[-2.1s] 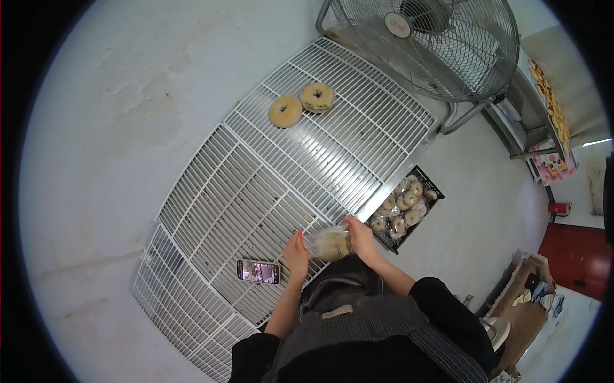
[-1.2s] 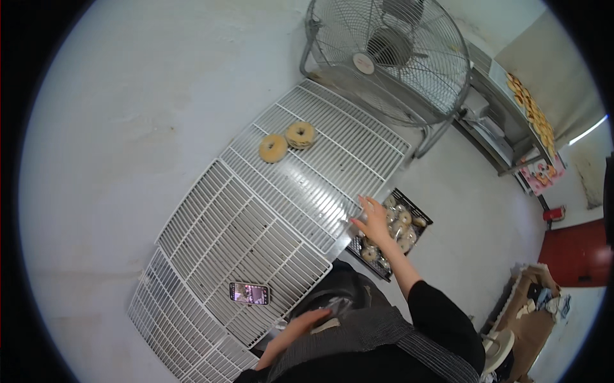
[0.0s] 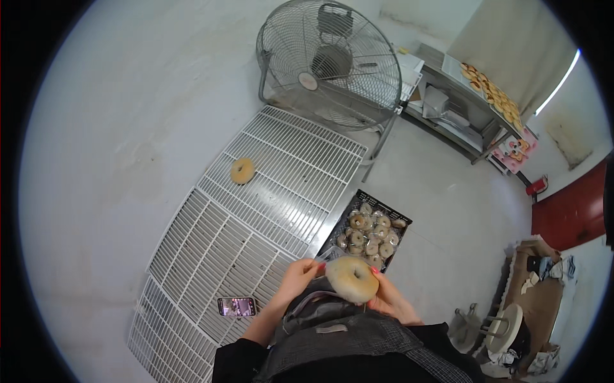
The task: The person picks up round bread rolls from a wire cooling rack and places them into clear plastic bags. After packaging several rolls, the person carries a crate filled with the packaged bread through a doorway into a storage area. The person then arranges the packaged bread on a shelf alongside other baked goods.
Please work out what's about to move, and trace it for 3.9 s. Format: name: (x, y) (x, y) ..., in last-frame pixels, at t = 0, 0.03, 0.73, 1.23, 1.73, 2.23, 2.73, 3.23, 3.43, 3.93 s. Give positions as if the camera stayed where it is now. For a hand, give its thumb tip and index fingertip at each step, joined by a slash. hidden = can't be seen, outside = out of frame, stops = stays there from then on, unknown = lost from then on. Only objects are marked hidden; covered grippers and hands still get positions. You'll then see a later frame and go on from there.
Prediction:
thick golden bagel: (352, 279) (353, 277) (331, 279) (329, 271) (320, 270) (293, 283) (286, 279) (296, 271) (289, 265) (290, 278)
clear plastic bag: (329, 271) (330, 270) (331, 267) (332, 260) (320, 266) (296, 282) (292, 279) (299, 270) (292, 265) (295, 281)
left hand: (319, 268)/(321, 269) (320, 270)/(321, 270) (317, 272)/(320, 254) (314, 251)/(322, 239) (285, 254)/(298, 244) (262, 276)/(278, 272) (254, 276)/(267, 271) (259, 265)/(273, 260) (262, 276)/(267, 268) (268, 291)/(281, 288)
right hand: (377, 263)/(358, 264) (378, 263)/(358, 265) (348, 261)/(347, 255) (370, 230)/(371, 234) (347, 252)/(337, 247) (393, 298)/(390, 287) (395, 277)/(393, 282) (330, 250)/(322, 245) (316, 251)/(312, 251) (308, 265)/(308, 266)

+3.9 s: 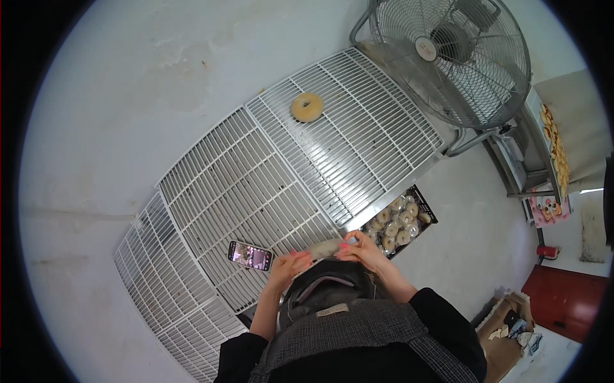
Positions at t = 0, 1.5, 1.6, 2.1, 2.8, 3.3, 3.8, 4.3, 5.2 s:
golden bagel: (307, 107) (305, 121) (310, 148) (387, 297) (364, 294) (349, 271) (333, 284) (320, 257) (359, 240)
clear plastic bag: hidden (327, 296) (325, 288) (349, 271) (359, 275) (346, 257) (330, 269) (318, 250) (349, 243)
left hand: (290, 250)/(304, 251) (306, 309)/(311, 302) (306, 301)/(311, 294) (338, 259)/(335, 256) (354, 273)/(361, 253) (341, 247)/(348, 236) (307, 249)/(321, 239) (288, 255)/(296, 258) (328, 231)/(330, 237)
right hand: (345, 239)/(345, 240) (300, 144)/(302, 124) (313, 170)/(312, 151) (397, 307)/(398, 284) (379, 274)/(381, 254) (358, 243)/(365, 236) (373, 262)/(370, 250) (351, 246)/(344, 252) (390, 268)/(396, 262)

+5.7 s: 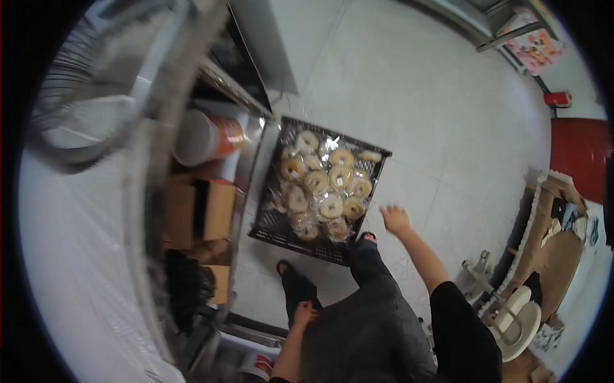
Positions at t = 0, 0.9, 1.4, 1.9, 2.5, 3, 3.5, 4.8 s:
dark brown plastic crate: (321, 190) (394, 209) (547, 213) (567, 163) (586, 139) hidden hidden hidden
left hand: (308, 300)/(306, 300) (310, 218)/(306, 228) (476, 75)/(465, 114) (533, 60)/(521, 75) (570, 70)/(564, 77) unknown
right hand: (384, 217)/(380, 208) (458, 211)/(461, 221) (545, 263)/(542, 268) (567, 228)/(565, 232) (587, 184)/(585, 190) (603, 175)/(605, 186) (603, 178)/(606, 188) (606, 185)/(607, 195)

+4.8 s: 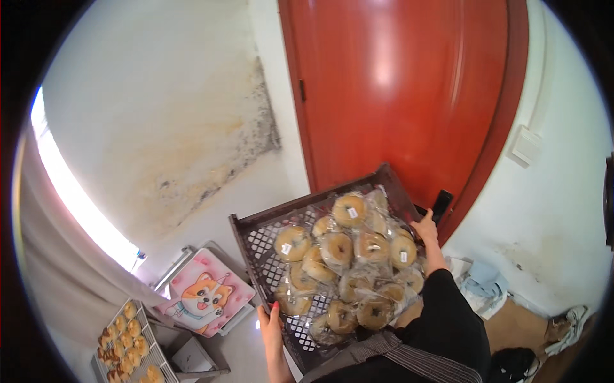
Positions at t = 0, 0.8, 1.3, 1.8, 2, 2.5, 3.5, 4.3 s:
dark brown plastic crate: (336, 268) (295, 317) (303, 331) (303, 321) (304, 301) (297, 262) (367, 172) (375, 163)
red wooden door: (398, 96) (329, 133) (278, 145) (278, 145) (278, 145) (278, 145) (278, 145) hidden
left hand: (275, 303)/(273, 307) outside outside outside (243, 377)/(243, 381) (261, 340)/(254, 348) (322, 157)/(319, 161) (335, 140)/(336, 135)
right hand: (413, 224)/(431, 210) (351, 256)/(352, 248) (352, 274)/(354, 270) (379, 261)/(382, 259) (382, 246)/(386, 244) (334, 217)/(337, 218) (421, 191)/(428, 191) (427, 196)/(429, 197)

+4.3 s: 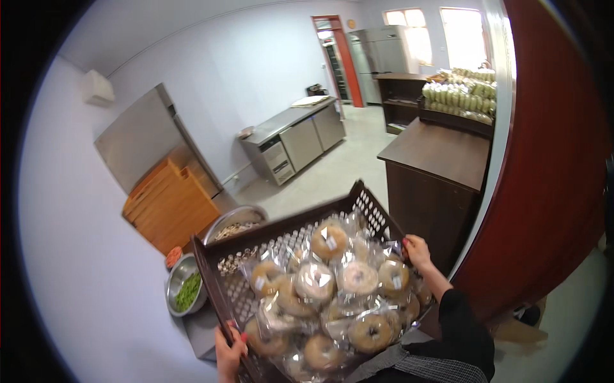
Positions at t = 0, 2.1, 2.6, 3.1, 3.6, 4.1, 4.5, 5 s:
dark brown plastic crate: (319, 292) (433, 194) stops
pale bagel in clear bag: hidden (417, 147) (431, 140) (482, 154) (451, 136) stops
golden bagel in labelled bag: hidden (456, 151) (456, 151) (457, 153) (418, 121) (434, 135) stops
golden bagel in labelled bag: hidden (410, 146) (410, 146) (410, 146) (410, 146) (413, 154) (413, 157) (418, 159)
left hand: (242, 338)/(231, 328) (380, 131)/(381, 136) (422, 139)/(440, 128) (465, 156)/(475, 156) (426, 110)/(429, 109) (429, 143)/(440, 137) stops
right hand: (403, 243)/(403, 241) (412, 156)/(429, 152) (425, 142)/(443, 142) (456, 162)/(481, 149) (424, 132)/(431, 121) (412, 156)/(431, 151) (406, 155)/(420, 147) (409, 146)/(431, 138)

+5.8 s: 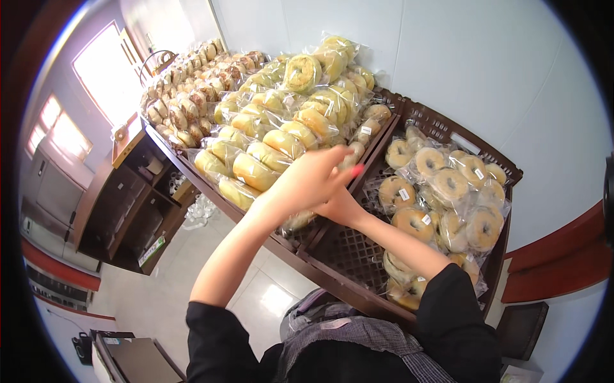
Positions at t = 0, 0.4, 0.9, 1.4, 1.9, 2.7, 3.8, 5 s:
yellowish bagel in clear bag: (453, 231) (453, 231) (453, 231) (443, 212) (420, 131) (421, 134) (421, 125) (421, 125)
pale bagel in clear bag: (399, 153) (399, 153) (399, 153) (398, 163) (379, 191) (382, 189) (414, 157) (415, 143)
bagel in clear bag: (430, 162) (430, 162) (430, 162) (430, 162) (430, 162) (430, 162) (423, 183) (411, 157)
brown bagel in labelled bag: (397, 194) (397, 194) (397, 194) (397, 194) (397, 194) (397, 194) (397, 194) (381, 218)
left hand: (353, 170)/(346, 158) (247, 257)/(252, 243) (394, 162)/(397, 159) (419, 162)/(412, 143) (388, 177)/(415, 162) (404, 147)/(432, 137) (405, 157)/(427, 136) (408, 159)/(422, 139)
right hand: (306, 205)/(310, 174) (290, 232)/(286, 206) (424, 204)/(434, 165) (448, 226)/(439, 196) (413, 126)/(409, 111) (371, 202)/(381, 171) (426, 191)/(418, 171) (386, 221)/(384, 191)

